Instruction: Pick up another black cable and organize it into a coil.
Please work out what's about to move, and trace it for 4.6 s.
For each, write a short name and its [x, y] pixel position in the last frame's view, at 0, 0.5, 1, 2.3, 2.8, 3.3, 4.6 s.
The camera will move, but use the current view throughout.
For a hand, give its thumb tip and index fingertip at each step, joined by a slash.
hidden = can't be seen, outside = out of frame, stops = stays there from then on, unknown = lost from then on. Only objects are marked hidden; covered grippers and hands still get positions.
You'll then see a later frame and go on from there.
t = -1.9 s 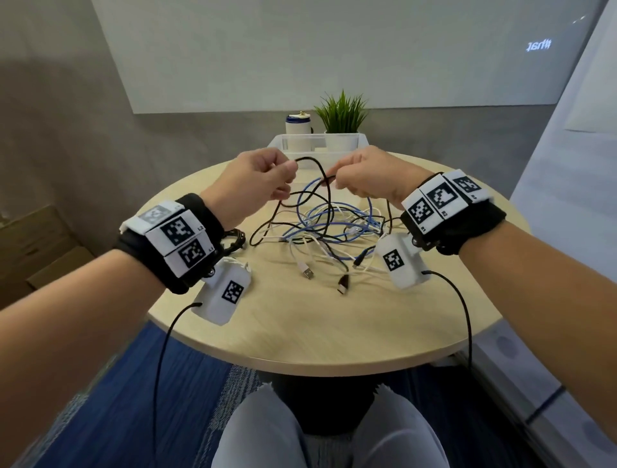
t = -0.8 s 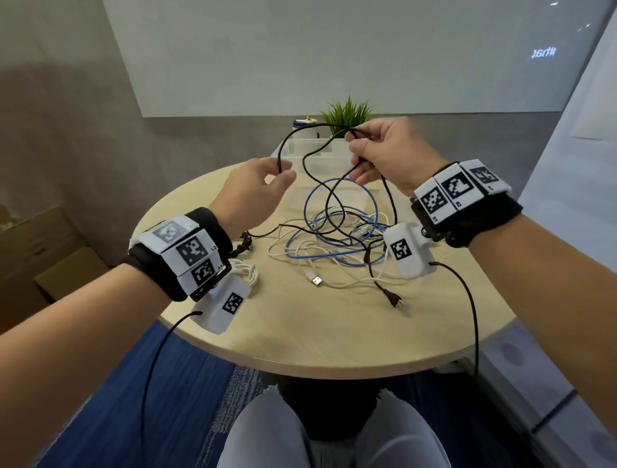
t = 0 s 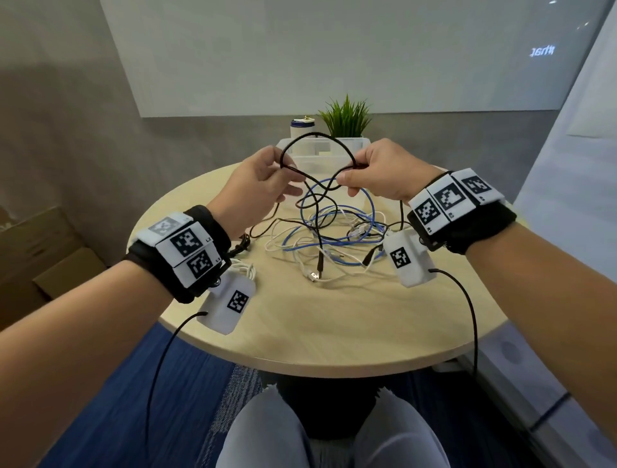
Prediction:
black USB cable: [317, 186] [313, 197] [290, 198] [305, 208] [315, 213] [312, 215] [306, 214]
left hand: [291, 168]/[292, 169] [294, 175]/[309, 170] [271, 173]/[285, 166] [253, 155]/[263, 161] [290, 225]/[309, 231] [307, 180]/[308, 189] [285, 150]/[290, 166]
right hand: [339, 175]/[341, 185] [318, 211]/[316, 210] [340, 189]/[339, 198] [326, 163]/[325, 181] [343, 133]/[329, 126] [338, 192]/[317, 189] [337, 166]/[332, 187]

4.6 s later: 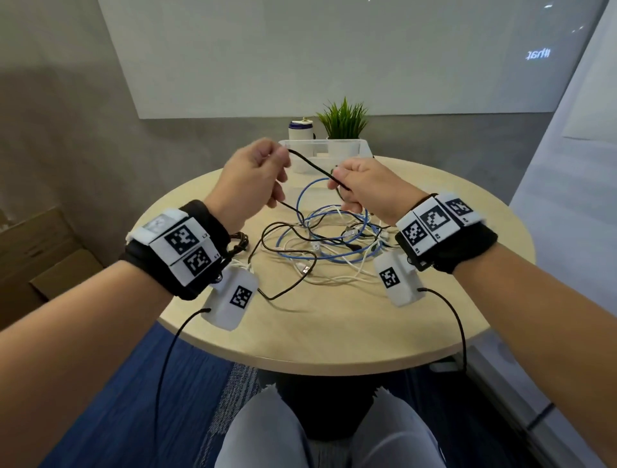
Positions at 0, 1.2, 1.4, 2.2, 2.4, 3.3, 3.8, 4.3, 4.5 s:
black USB cable: [304, 214] [316, 179] [321, 199] [331, 199] [321, 182] [337, 160] [316, 196] [330, 169] [336, 163]
left hand: [283, 151]/[288, 168] [301, 182]/[308, 185] [287, 180]/[293, 184] [316, 214]/[317, 225] [292, 172]/[295, 184] [321, 226]/[318, 235] [293, 185]/[297, 179] [313, 221]/[306, 226] [285, 191]/[282, 172]
right hand: [335, 167]/[330, 188] [330, 170]/[332, 192] [315, 176]/[330, 203] [337, 167]/[334, 177] [328, 175]/[324, 192] [326, 167]/[325, 176] [315, 172]/[326, 199] [344, 133]/[345, 158] [352, 127]/[353, 151]

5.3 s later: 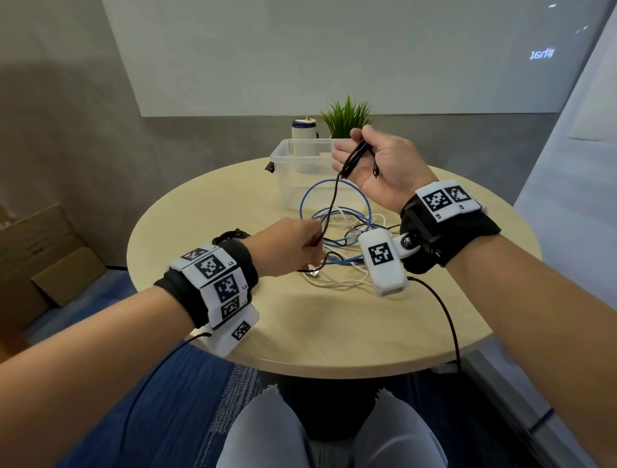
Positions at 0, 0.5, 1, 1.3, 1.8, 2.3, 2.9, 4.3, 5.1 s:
black USB cable: [353, 162] [356, 147] [323, 184] [326, 159] [345, 147] [320, 205] [317, 205] [311, 203] [311, 212]
left hand: [318, 248]/[313, 250] [309, 204]/[306, 206] [290, 172]/[295, 178] [314, 210]/[327, 218] [315, 214]/[323, 220] [319, 195]/[313, 176] [311, 197]/[316, 190] [310, 203]/[311, 204] [307, 203]/[306, 208]
right hand: [363, 132]/[353, 137] [342, 162]/[337, 167] [324, 158]/[334, 188] [343, 120]/[336, 148] [327, 156]/[336, 178] [313, 168]/[319, 192] [312, 173]/[314, 198] [319, 193]/[304, 165] [319, 193]/[301, 194]

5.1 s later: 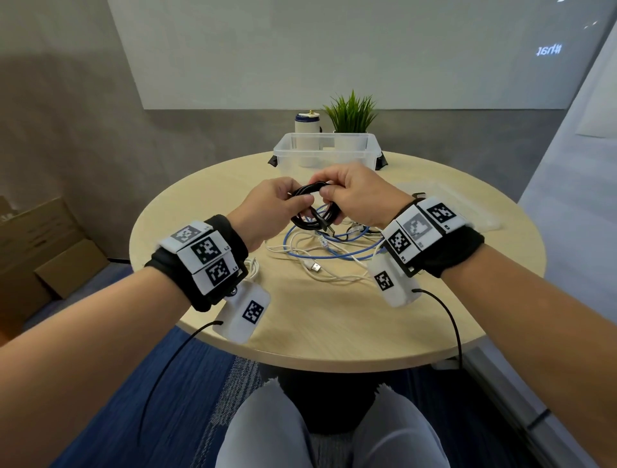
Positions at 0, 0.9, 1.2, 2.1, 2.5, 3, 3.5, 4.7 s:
left hand: [311, 197]/[310, 202] [313, 207]/[292, 195] [303, 202]/[297, 205] [286, 170]/[292, 183] [288, 182]/[289, 195] [284, 181]/[284, 184] [289, 180]/[286, 183] [306, 198]/[291, 190]
right hand: [323, 187]/[305, 188] [323, 192]/[313, 201] [319, 210]/[302, 199] [322, 202]/[307, 190] [330, 203]/[311, 182] [331, 202]/[313, 193] [322, 190]/[311, 177] [316, 197]/[312, 209]

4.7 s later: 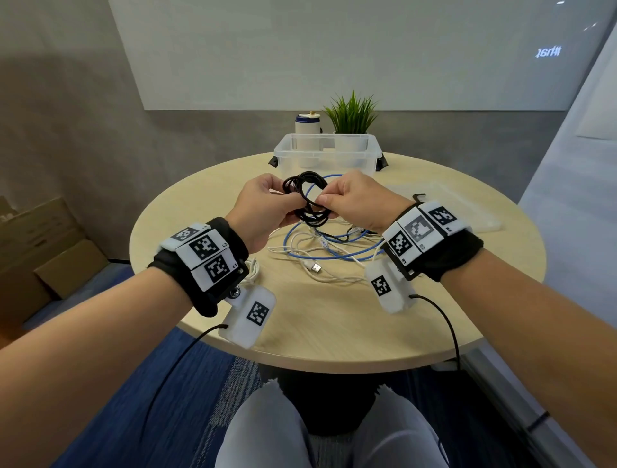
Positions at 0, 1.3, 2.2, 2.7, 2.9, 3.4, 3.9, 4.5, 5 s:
left hand: [306, 199]/[292, 190] [314, 208]/[305, 200] [305, 191]/[308, 195] [311, 196]/[315, 201] [308, 189]/[305, 196] [300, 188]/[290, 184] [297, 186]/[286, 180] [311, 189]/[316, 194] [297, 167]/[305, 209]
right hand: [316, 198]/[312, 210] [320, 211]/[318, 221] [323, 192]/[313, 204] [316, 201]/[322, 216] [314, 208]/[324, 223] [308, 210]/[315, 210] [319, 192]/[338, 183] [324, 189]/[320, 171] [321, 188]/[313, 179]

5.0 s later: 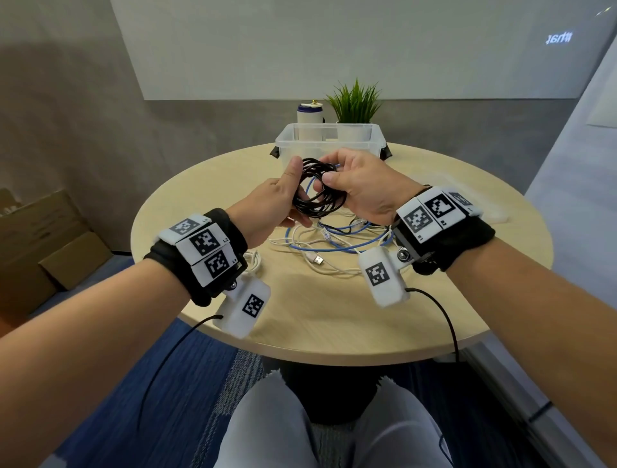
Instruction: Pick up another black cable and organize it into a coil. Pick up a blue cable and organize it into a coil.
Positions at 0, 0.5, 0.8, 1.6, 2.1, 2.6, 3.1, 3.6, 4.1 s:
black USB cable: [319, 187] [319, 201] [316, 207] [318, 182] [322, 194] [313, 209] [287, 241] [275, 284] [287, 284]
blue cable: [337, 229] [337, 229] [337, 229] [337, 229] [337, 229] [337, 229] [337, 229] [337, 229] [346, 219]
left hand: [299, 157]/[307, 200] [305, 162]/[311, 187] [307, 162]/[304, 198] [308, 155]/[308, 177] [318, 171]/[325, 198] [308, 182]/[311, 199] [285, 216]/[285, 230] [277, 258]/[272, 263] [301, 192]/[299, 181]
right hand: [323, 179]/[316, 169] [321, 182]/[300, 169] [320, 191]/[300, 176] [326, 154]/[308, 156] [329, 147]/[317, 161] [321, 190]/[308, 185] [310, 213]/[307, 223] [327, 233]/[343, 239] [340, 172]/[337, 176]

